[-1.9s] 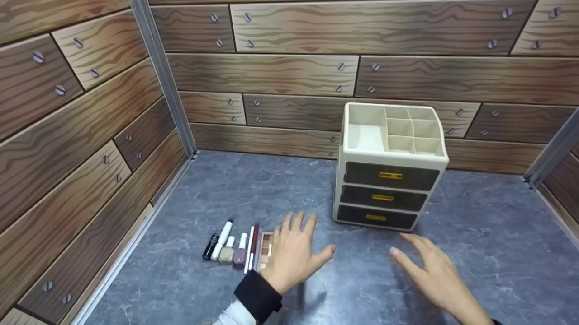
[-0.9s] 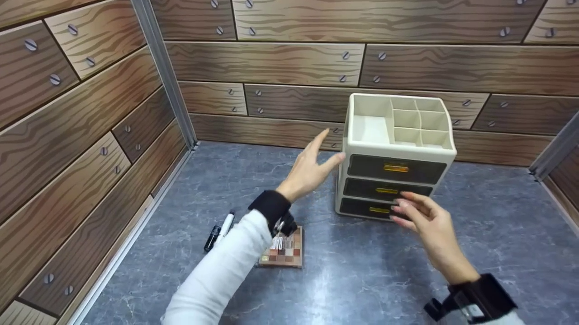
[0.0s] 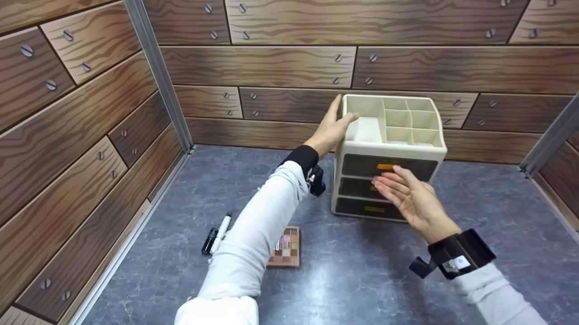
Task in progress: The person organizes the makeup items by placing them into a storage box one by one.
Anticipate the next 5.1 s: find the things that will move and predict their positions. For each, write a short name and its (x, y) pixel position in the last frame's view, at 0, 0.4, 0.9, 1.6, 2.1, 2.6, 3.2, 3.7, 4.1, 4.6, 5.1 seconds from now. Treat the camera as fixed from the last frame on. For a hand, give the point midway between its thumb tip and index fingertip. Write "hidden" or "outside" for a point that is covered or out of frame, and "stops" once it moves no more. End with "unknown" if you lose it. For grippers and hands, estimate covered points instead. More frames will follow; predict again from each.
smoky transparent drawer with gold handle: (389, 167) (389, 167) (388, 169) (390, 172) (391, 177) (391, 182) (393, 190) stops
left hand: (353, 109) (355, 111) (354, 113) (354, 113) (354, 113) (354, 112) (353, 113) (353, 113) (354, 112) (349, 123) (321, 162)
right hand: (395, 174) (395, 170) (394, 171) (396, 181) (398, 189) (397, 198) (400, 213) stops

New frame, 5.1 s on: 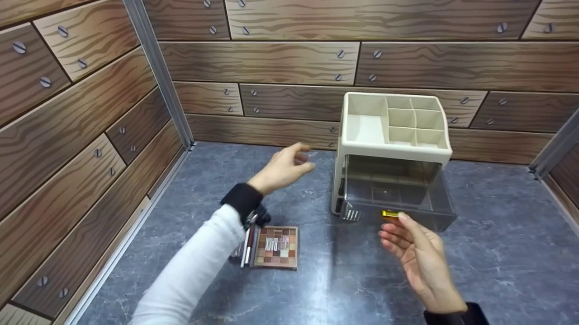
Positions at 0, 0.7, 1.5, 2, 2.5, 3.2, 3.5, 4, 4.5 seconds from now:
black lipstick tube: (207, 238) (207, 238) (209, 239) (207, 238) (210, 225) (233, 212) (241, 208) (252, 195) (274, 186)
left hand: (321, 162) (253, 201) (223, 234) (220, 234) (224, 221) (244, 206) (251, 204) (261, 190) (284, 179)

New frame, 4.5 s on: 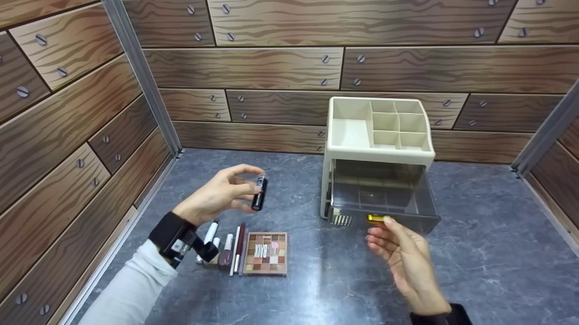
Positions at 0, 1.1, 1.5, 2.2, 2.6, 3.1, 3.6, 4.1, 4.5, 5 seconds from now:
black lipstick tube: (259, 193) (310, 182) (330, 179) (352, 182) (359, 187) (369, 192) (390, 203) (370, 203) stops
left hand: (271, 185) (321, 174) (341, 173) (363, 178) (370, 183) (379, 186) (379, 188) (365, 178) (341, 174) (308, 177)

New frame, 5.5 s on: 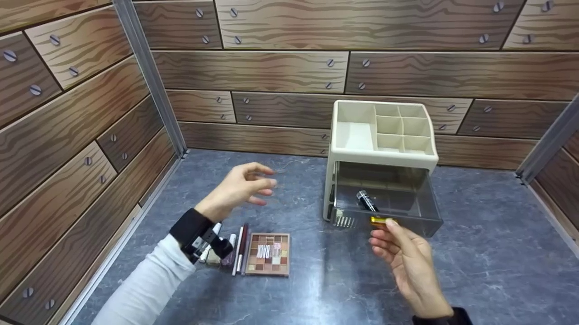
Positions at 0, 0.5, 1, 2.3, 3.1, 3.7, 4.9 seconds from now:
white makeup tube with dark tip: (214, 234) (214, 234) (214, 234) (211, 242) (216, 234) (226, 225) (264, 205)
left hand: (284, 183) (256, 199) (242, 214) (221, 241) (229, 235) (239, 223) (274, 203)

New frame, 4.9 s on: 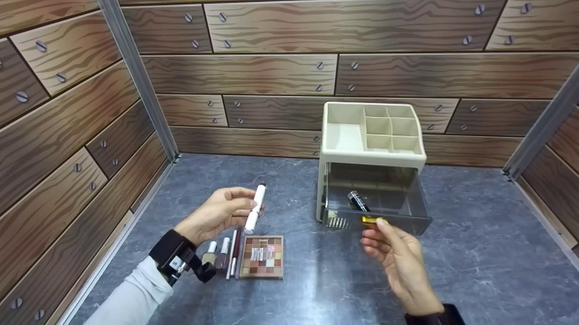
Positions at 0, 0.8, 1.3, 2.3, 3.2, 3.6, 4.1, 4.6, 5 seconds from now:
white makeup tube with dark tip: (255, 207) (292, 185) (307, 182) (338, 177) (350, 181) (356, 188) (365, 192) stops
left hand: (266, 205) (301, 177) (311, 174) (339, 167) (354, 168) (351, 173) (351, 174) (338, 170) (317, 169)

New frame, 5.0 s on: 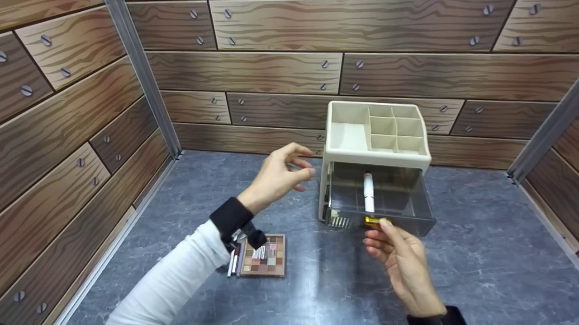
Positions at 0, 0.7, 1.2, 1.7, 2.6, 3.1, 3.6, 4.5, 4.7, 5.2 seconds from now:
beige nail polish bottle: hidden (211, 254) (211, 254) (211, 254) (209, 257) (209, 257) (215, 251) (239, 227) (244, 220) (256, 214)
left hand: (321, 168) (264, 199) (244, 223) (236, 237) (222, 246) (225, 247) (231, 239) (257, 216) (262, 210) (275, 204)

